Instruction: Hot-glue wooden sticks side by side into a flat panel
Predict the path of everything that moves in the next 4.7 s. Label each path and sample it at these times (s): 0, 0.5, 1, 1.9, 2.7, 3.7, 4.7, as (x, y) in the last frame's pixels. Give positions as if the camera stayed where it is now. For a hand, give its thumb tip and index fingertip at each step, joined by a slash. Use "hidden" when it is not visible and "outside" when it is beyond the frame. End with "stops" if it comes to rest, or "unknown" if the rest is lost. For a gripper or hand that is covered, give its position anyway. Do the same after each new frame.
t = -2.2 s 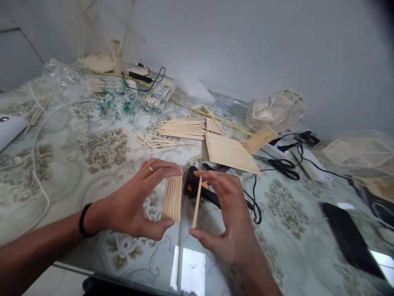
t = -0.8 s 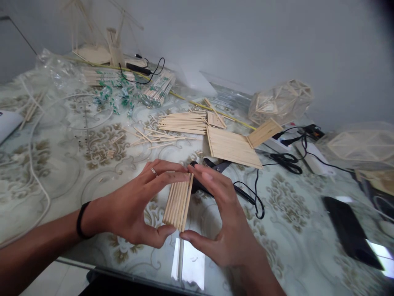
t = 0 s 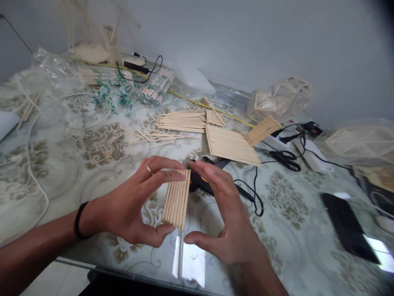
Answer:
small panel of glued wooden sticks: (176, 201) (177, 205) (176, 203) (172, 197) (157, 229) stops
left hand: (169, 225)/(191, 181) (170, 233)/(196, 176) (178, 237)/(195, 176) (172, 220)/(189, 176) (157, 258)/(174, 212) (157, 248)/(168, 213) (156, 247)/(170, 207)
right hand: (178, 238)/(204, 168) (182, 237)/(203, 170) (180, 233)/(201, 168) (174, 225)/(193, 164) (161, 254)/(165, 205) (163, 247)/(165, 203) (166, 244)/(166, 210)

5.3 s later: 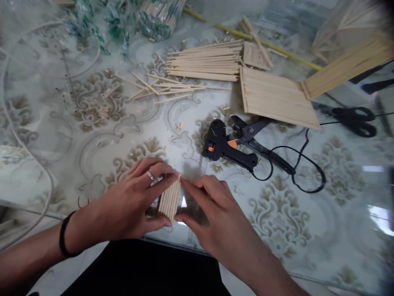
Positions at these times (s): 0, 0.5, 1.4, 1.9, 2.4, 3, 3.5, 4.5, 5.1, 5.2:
small panel of glued wooden sticks: (170, 198) (170, 198) (170, 198) (170, 199) (169, 196) (169, 193) (168, 196) (167, 193) (193, 142) (188, 143)
left hand: (170, 215)/(183, 180) (170, 213)/(182, 178) (170, 216)/(181, 177) (175, 235)/(184, 179) (168, 195)/(178, 178) (170, 199)/(178, 174) (165, 215)/(177, 177) (157, 206)/(178, 171) (194, 171)/(205, 101) (191, 171)/(198, 105)
right hand: (180, 208)/(176, 180) (184, 204)/(177, 180) (183, 206)/(177, 181) (182, 206)/(177, 179) (180, 206)/(178, 179) (178, 206)/(177, 179) (176, 211)/(177, 178) (185, 181)/(171, 171) (200, 185)/(203, 198) (195, 178)/(202, 196)

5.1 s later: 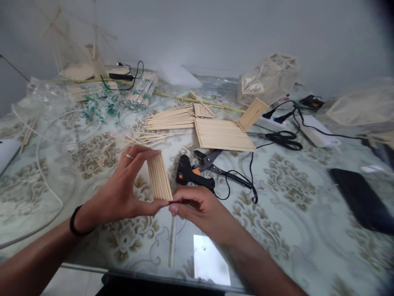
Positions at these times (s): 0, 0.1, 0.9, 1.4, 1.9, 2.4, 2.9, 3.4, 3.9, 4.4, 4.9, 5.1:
small panel of glued wooden sticks: (159, 178) (159, 178) (151, 169) (149, 165) (149, 165) (129, 152) (140, 166) (145, 166) (146, 165) (157, 177) (156, 181) (155, 182)
black hot glue gun: (190, 175) (190, 175) (190, 175) (190, 175) (190, 175) (190, 175) (190, 175) (190, 176) (210, 171) (217, 179) (197, 204) (199, 204)
left hand: (166, 198)/(161, 154) (166, 199)/(160, 156) (159, 188)/(152, 150) (159, 184)/(149, 148) (158, 184)/(149, 147) (138, 163)/(129, 135) (149, 183)/(145, 144) (148, 182)/(148, 142) (152, 181)/(150, 144) (160, 197)/(159, 153) (159, 203)/(161, 155) (159, 205)/(162, 155)
right hand: (163, 206)/(173, 218) (164, 202)/(173, 216) (155, 248)/(159, 243) (162, 247)/(164, 257) (175, 226)/(170, 236) (173, 205)/(172, 212) (176, 187)/(169, 187) (198, 186)/(190, 170) (201, 178)/(204, 165) (201, 181)/(201, 184) (177, 218)/(185, 218) (177, 215)/(191, 214)

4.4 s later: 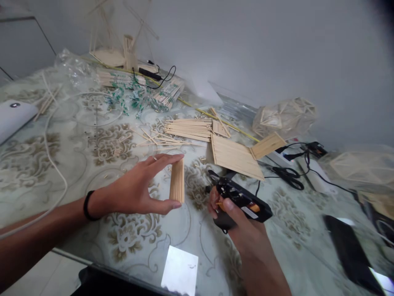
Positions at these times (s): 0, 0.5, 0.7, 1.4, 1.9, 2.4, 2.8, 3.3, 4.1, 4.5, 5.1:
small panel of glued wooden sticks: (177, 182) (178, 186) (178, 187) (178, 190) (179, 192) (180, 195) (181, 198) (182, 200) (183, 203) (182, 205) (183, 207)
black hot glue gun: (240, 200) (220, 220) (220, 221) (220, 220) (221, 217) (222, 215) (222, 214) (224, 212) (227, 210) stops
left hand: (176, 202)/(184, 158) (175, 209)/(190, 161) (176, 211)/(193, 162) (175, 213)/(193, 165) (174, 215)/(195, 168) (174, 217)/(196, 169) (174, 219)/(198, 173) (173, 224)/(198, 174) (172, 229)/(199, 177) stops
right hand: (224, 197)/(218, 200) (201, 230)/(200, 230) (197, 227)/(206, 228) (197, 229)/(199, 204) (196, 224)/(197, 200) (197, 220)/(197, 199) (199, 218)/(196, 201) (201, 217)/(197, 199) (203, 216)/(201, 195) (202, 213)/(200, 197) (203, 209)/(201, 199)

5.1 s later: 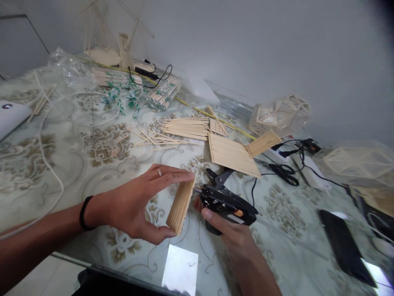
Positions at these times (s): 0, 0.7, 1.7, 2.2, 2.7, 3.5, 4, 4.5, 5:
small panel of glued wooden sticks: (180, 206) (181, 209) (179, 197) (133, 116) (129, 115) (168, 180) (175, 189) (174, 186) (175, 192)
black hot glue gun: (227, 206) (229, 204) (230, 200) (195, 185) stops
single wooden stick: hidden hidden hidden hidden hidden (195, 185) (198, 185) (200, 198) (193, 201)
left hand: (168, 229)/(199, 178) (168, 230)/(199, 180) (169, 220)/(194, 169) (130, 133)/(132, 102) (131, 130)/(129, 99) (163, 198)/(185, 154) (169, 204)/(192, 165) (170, 204)/(189, 163) (173, 215)/(194, 167)
right hand: (201, 207)/(199, 197) (201, 204)/(200, 198) (204, 196)/(204, 197) (199, 194)/(197, 183) (159, 151)/(159, 145) (197, 180)/(200, 162) (194, 195)/(205, 168) (185, 211)/(205, 179) (176, 220)/(201, 169)

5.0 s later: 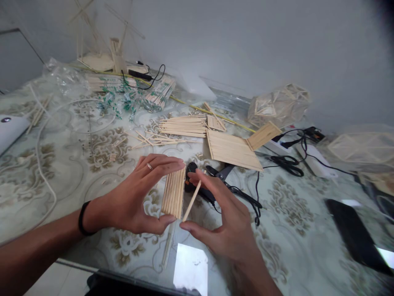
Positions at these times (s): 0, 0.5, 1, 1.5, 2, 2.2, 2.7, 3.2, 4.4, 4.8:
small panel of glued wooden sticks: (174, 192) (175, 197) (176, 201) (176, 204) (177, 204) (176, 205) (176, 204) (175, 205) (172, 208) (171, 206)
single wooden stick: (192, 201) (190, 204) (189, 204) (188, 204) (188, 205) (188, 205) (187, 205) (186, 204) (183, 207) (181, 205)
left hand: (173, 215)/(190, 166) (173, 220)/(192, 171) (172, 228)/(192, 174) (171, 229)/(192, 176) (170, 231)/(195, 178) (170, 231)/(194, 177) (170, 232)/(194, 177) (170, 229)/(195, 178) (171, 229)/(196, 180) (169, 221)/(193, 180)
right hand: (177, 221)/(197, 169) (176, 221)/(195, 169) (172, 231)/(196, 167) (173, 239)/(204, 164) (171, 236)/(198, 174) (172, 234)/(202, 173) (172, 234)/(201, 171) (173, 234)/(202, 169) (174, 225)/(197, 171) (173, 223)/(198, 168)

